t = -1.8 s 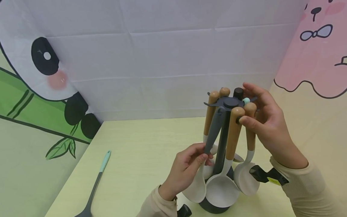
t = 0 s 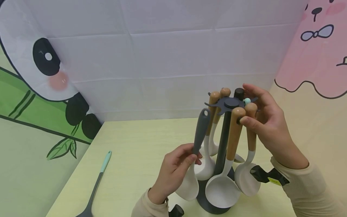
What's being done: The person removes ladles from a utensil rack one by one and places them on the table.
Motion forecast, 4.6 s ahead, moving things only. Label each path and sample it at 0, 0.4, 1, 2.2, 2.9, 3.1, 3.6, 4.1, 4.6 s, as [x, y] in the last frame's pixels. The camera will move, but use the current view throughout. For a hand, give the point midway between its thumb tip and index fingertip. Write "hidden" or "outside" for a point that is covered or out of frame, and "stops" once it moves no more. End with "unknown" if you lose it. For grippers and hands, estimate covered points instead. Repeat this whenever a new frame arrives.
white ladle with gray handle: [195, 154] [189, 151] [180, 147] [165, 143] [158, 145] [156, 145] [152, 146] [148, 148] [144, 150]
left hand: [193, 153] [187, 150] [178, 144] [164, 139] [157, 139] [155, 138] [150, 138] [146, 139] [142, 141]

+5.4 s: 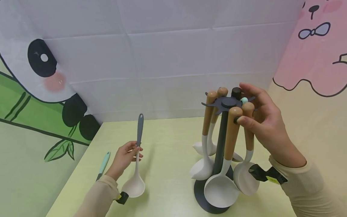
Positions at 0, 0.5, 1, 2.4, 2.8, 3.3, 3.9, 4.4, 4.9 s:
white ladle with gray handle: [138, 155] [132, 162] [129, 166] [122, 175] [117, 180] [116, 182] stops
left hand: [136, 145] [131, 152] [127, 155] [121, 166] [116, 171] [116, 172] [116, 173] stops
right hand: [233, 100] [230, 105] [230, 106] [231, 106] [227, 112] stops

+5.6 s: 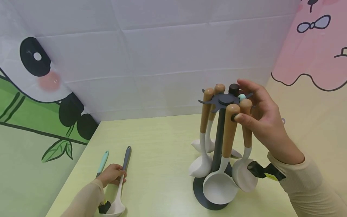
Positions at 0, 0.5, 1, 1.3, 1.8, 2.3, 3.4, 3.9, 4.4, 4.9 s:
left hand: [121, 172] [121, 171] [121, 171] [121, 171] [121, 171] [123, 164] [180, 152] [201, 156] [215, 158] [216, 155]
right hand: [230, 97] [230, 97] [236, 95] [237, 93] [232, 91] [230, 92] [232, 96] [235, 97] stops

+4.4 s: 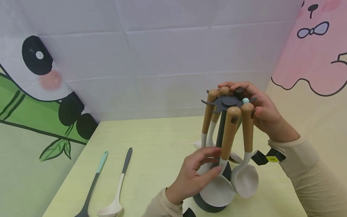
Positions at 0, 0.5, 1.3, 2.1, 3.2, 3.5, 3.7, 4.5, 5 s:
white ladle with wooden handle: [224, 159] [219, 159] [216, 159] [216, 160] [216, 159] [216, 159] [216, 159] [216, 162] [206, 164]
left hand: [215, 159] [216, 157] [215, 156] [216, 157] [215, 157] [215, 157] [215, 157] [214, 162] [205, 163]

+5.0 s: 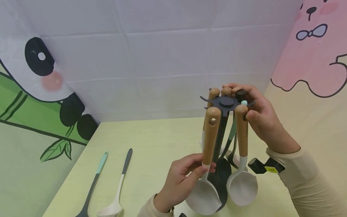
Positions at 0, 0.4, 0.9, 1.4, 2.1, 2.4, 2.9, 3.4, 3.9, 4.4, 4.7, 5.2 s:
white ladle with wooden handle: [206, 163] [196, 161] [187, 160] [180, 157] [174, 154] [172, 154] [167, 154] [164, 154] [162, 154] [158, 156] [156, 157] [155, 158]
left hand: [204, 164] [195, 161] [186, 160] [179, 157] [172, 152] [170, 151] [165, 150] [162, 147] [159, 146] [156, 146] [154, 146] [153, 147]

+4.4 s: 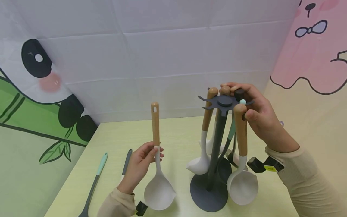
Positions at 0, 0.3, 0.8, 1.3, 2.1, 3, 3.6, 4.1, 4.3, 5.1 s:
white ladle with wooden handle: [157, 157] [156, 158] [155, 159] [152, 161] [151, 164] [150, 170] [148, 173] [146, 174] stops
left hand: [155, 146] [153, 146] [152, 147] [150, 148] [148, 150] [149, 156] [147, 159] [146, 161] stops

